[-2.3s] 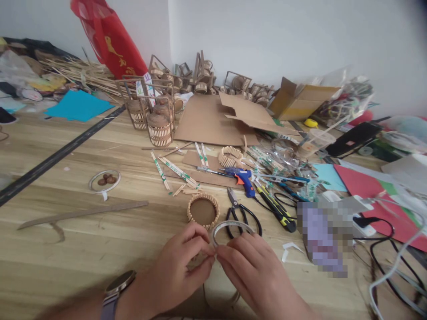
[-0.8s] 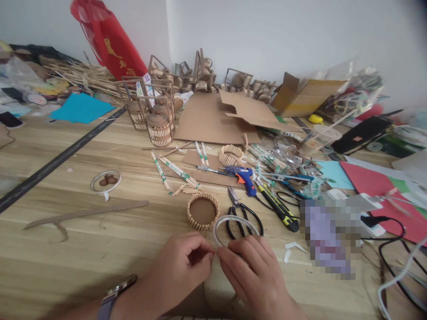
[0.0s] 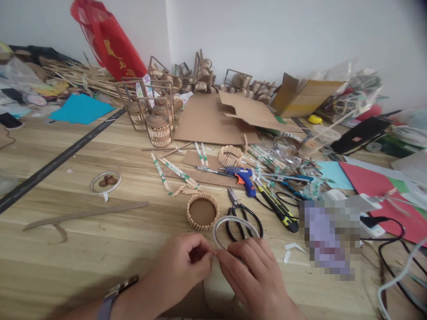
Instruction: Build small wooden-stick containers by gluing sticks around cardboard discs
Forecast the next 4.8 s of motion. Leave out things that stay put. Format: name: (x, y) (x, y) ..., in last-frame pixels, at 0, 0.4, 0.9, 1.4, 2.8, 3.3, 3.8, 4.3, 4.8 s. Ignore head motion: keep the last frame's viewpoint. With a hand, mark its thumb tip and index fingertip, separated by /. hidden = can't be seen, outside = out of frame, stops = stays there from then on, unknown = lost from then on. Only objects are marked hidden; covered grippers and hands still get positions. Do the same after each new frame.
white double-sided tape roll: (237, 236) (244, 244) (251, 234) (249, 248) (269, 244) (242, 255) (232, 255) stops
thin brown cardboard strip: (207, 300) (205, 270) (230, 253) (231, 262) (230, 263) (256, 268) (245, 267) (242, 264) (243, 264)
left hand: (210, 257)/(210, 265) (187, 249)/(183, 262) (197, 275)/(207, 280) (224, 266)/(229, 281) (195, 258)/(197, 267) (199, 257)/(202, 269) (196, 256)/(199, 265) (149, 239)/(155, 244) (189, 257)/(193, 264)
right hand: (225, 256)/(216, 255) (246, 281)/(226, 275) (252, 250)/(244, 253) (252, 251)/(250, 258) (268, 257)/(258, 252) (233, 274)/(225, 280) (225, 269)/(216, 279) stops

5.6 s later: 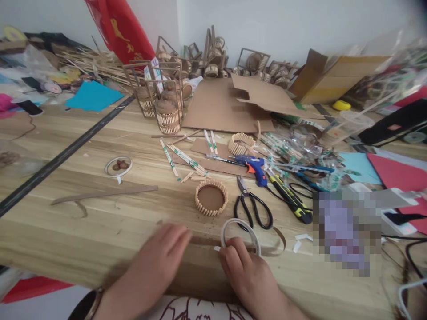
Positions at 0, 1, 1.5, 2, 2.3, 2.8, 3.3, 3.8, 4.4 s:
white double-sided tape roll: (240, 240) (216, 268) (211, 265) (211, 271) (211, 273) (211, 274) (213, 272) stops
thin brown cardboard strip: (250, 249) (262, 255) (257, 254) (253, 255) (252, 255) (252, 256) (255, 255) stops
left hand: (174, 241)/(189, 232) (188, 269)/(198, 254) (181, 270)/(191, 259) (181, 269)/(190, 259) (183, 269)/(191, 259) (175, 262)/(184, 255) stops
right hand: (231, 252)/(224, 262) (201, 237)/(197, 242) (199, 234)/(195, 239) stops

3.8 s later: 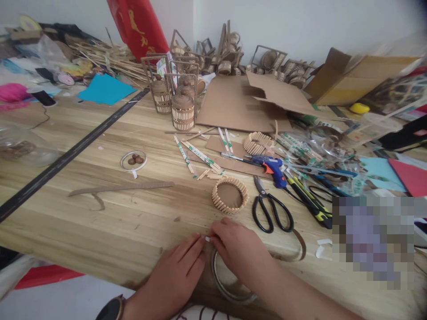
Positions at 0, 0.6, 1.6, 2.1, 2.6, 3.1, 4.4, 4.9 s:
white double-sided tape roll: (235, 274) (234, 273) (261, 275) (276, 280) (276, 283) (267, 279) (293, 273) (292, 270)
thin brown cardboard strip: (280, 258) (282, 259) (229, 245) (240, 249) (239, 246) (231, 245) (244, 246) (244, 248)
left hand: (197, 261)/(204, 254) (197, 262)/(204, 256) (207, 257)/(216, 242) (206, 254)/(215, 241) (206, 256)/(215, 241) (201, 251)/(207, 238) (213, 259)/(231, 247) (225, 266)/(232, 249)
right hand: (216, 236)/(214, 241) (215, 234)/(213, 239) (236, 242)/(239, 254) (249, 245)/(251, 256) (248, 242)/(250, 248) (242, 239)/(242, 246) (262, 244)/(267, 252) (261, 246)/(271, 258)

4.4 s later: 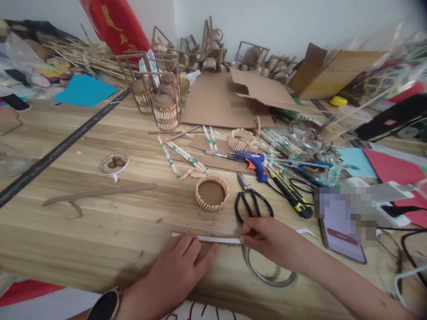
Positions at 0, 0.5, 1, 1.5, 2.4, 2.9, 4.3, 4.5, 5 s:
white double-sided tape roll: (270, 263) (267, 261) (272, 269) (273, 268) (271, 268) (262, 267) (280, 263) stops
left hand: (197, 256)/(214, 244) (209, 263)/(216, 245) (205, 265)/(215, 244) (203, 266)/(210, 236) (201, 264)/(207, 238) (216, 265)/(219, 256) (217, 255)/(227, 240) (218, 258)/(227, 242) (225, 268)/(231, 241)
right hand: (244, 238)/(248, 245) (240, 241)/(249, 251) (244, 240)/(252, 251) (245, 238)/(247, 247) (243, 234)/(245, 240) (234, 235)/(236, 242) (252, 238)/(250, 245) (251, 237)/(251, 245) (250, 234)/(252, 243)

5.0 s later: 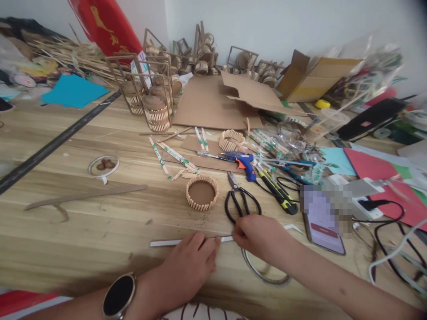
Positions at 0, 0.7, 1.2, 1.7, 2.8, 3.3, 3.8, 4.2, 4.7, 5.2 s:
white double-sided tape roll: (266, 260) (260, 266) (265, 260) (282, 260) (283, 261) (285, 264) (284, 265) (270, 250) (250, 228) (255, 225)
thin brown cardboard strip: (220, 239) (185, 239) (192, 239) (193, 239) (195, 239) (195, 239) (192, 239) (179, 230) (182, 221) (180, 219)
left hand: (215, 266)/(221, 239) (216, 258)/(217, 249) (217, 264)/(219, 256) (219, 263)/(227, 247) (220, 261)/(225, 250) (220, 261)/(226, 250) (217, 259)/(219, 255) (230, 234)/(230, 240) (225, 230)/(224, 242) (220, 233)/(226, 242)
right hand: (239, 232)/(242, 240) (233, 239)/(234, 247) (241, 237)/(250, 257) (256, 236)/(257, 248) (258, 243)/(257, 249) (259, 241)/(255, 247) (257, 240)/(257, 247) (245, 232)/(240, 241) (245, 224)/(234, 218) (251, 234)/(244, 235)

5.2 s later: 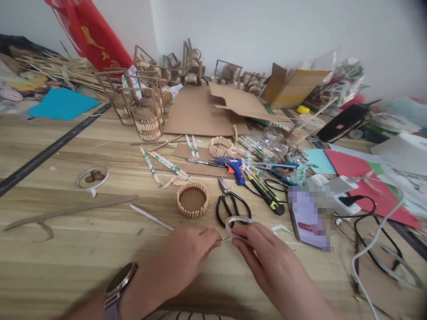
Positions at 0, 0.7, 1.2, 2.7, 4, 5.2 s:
white double-sided tape roll: (242, 228) (244, 237) (248, 238) (212, 242) stops
thin brown cardboard strip: (170, 228) (165, 231) (123, 216) (223, 200) (235, 212) (238, 212)
left hand: (210, 238)/(216, 247) (215, 245)/(219, 256) (181, 208)/(181, 224) (181, 207)/(176, 224) (202, 225)/(192, 236) (204, 236)/(202, 237)
right hand: (238, 237)/(232, 239) (237, 251)/(230, 263) (242, 258)/(248, 269) (265, 188)/(266, 198) (207, 225)/(199, 230) (210, 230)/(211, 242)

